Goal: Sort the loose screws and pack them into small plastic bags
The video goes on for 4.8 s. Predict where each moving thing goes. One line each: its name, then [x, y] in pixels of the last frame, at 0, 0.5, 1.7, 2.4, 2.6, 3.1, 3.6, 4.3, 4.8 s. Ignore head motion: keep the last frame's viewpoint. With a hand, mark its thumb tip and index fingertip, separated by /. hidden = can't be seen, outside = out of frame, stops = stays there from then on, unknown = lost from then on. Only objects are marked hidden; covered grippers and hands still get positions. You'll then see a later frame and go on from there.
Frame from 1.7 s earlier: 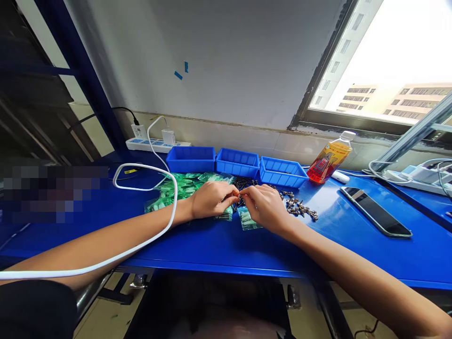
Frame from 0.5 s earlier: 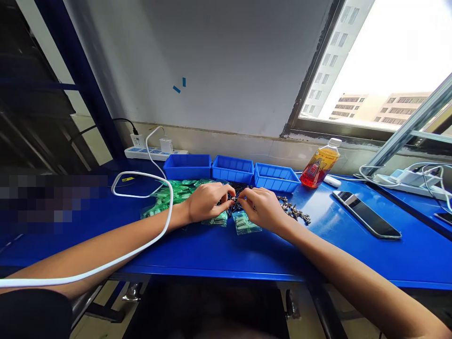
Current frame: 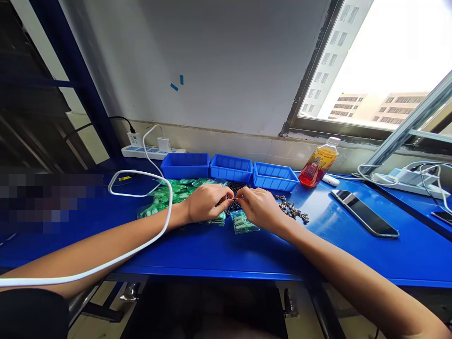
small screw with metal washer: [235, 198] [275, 169] hidden hidden hidden hidden hidden hidden hidden
left hand: [231, 201]/[231, 200] [229, 209]/[229, 208] [225, 210]/[225, 213] [224, 204]/[226, 202] [226, 203]/[226, 205] [226, 200]/[226, 201] [225, 198]/[225, 200] [225, 199]/[226, 201] [225, 196]/[219, 204]
right hand: [238, 199]/[235, 199] [279, 169]/[276, 170] [252, 194]/[251, 194] [231, 200]/[230, 202] [233, 201]/[232, 202] [233, 201]/[234, 201] [234, 198]/[233, 198] [234, 197]/[233, 198] [230, 202]/[229, 199]

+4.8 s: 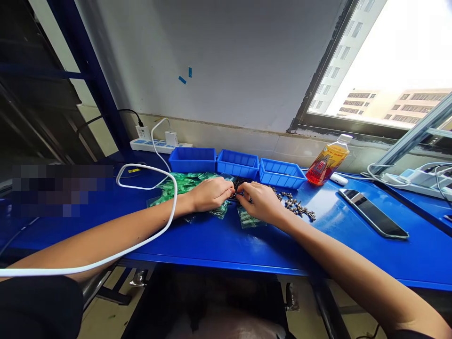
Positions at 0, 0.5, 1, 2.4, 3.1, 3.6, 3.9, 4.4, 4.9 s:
right hand: [237, 197]/[236, 193] [236, 196]/[239, 199] [234, 198]/[241, 205] [234, 194]/[242, 203] [234, 197]/[246, 204] [234, 198]/[246, 205] [235, 197]/[247, 204] [234, 199]/[246, 206] [234, 199]/[244, 207]

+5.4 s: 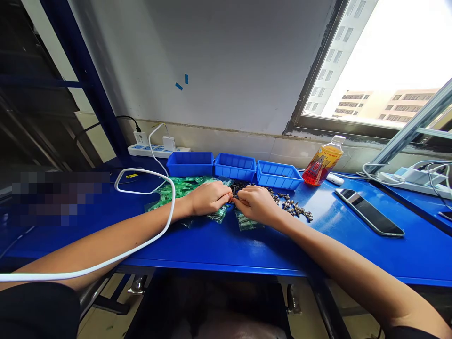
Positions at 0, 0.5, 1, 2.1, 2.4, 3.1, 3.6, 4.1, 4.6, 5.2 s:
left hand: [230, 196]/[223, 204] [230, 197]/[224, 204] [230, 198]/[225, 204] [228, 193]/[223, 201] [228, 193]/[223, 201] [227, 194]/[229, 196] [227, 195]/[228, 198] [228, 195]/[228, 199] [228, 195]/[230, 197] [227, 196]/[232, 196]
right hand: [232, 200]/[244, 209] [232, 201]/[243, 210] [234, 203]/[242, 210] [236, 196]/[236, 195] [236, 195]/[239, 193] [237, 194]/[236, 194] stops

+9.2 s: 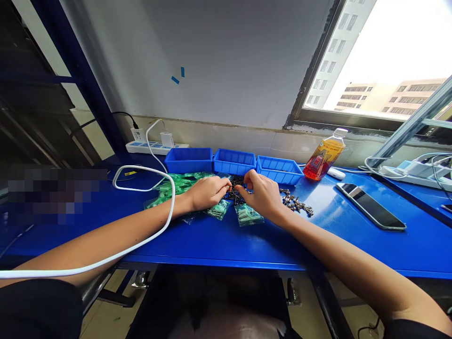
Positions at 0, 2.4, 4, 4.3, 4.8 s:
left hand: [226, 188]/[228, 192] [228, 197]/[235, 204] [225, 192]/[227, 196] stops

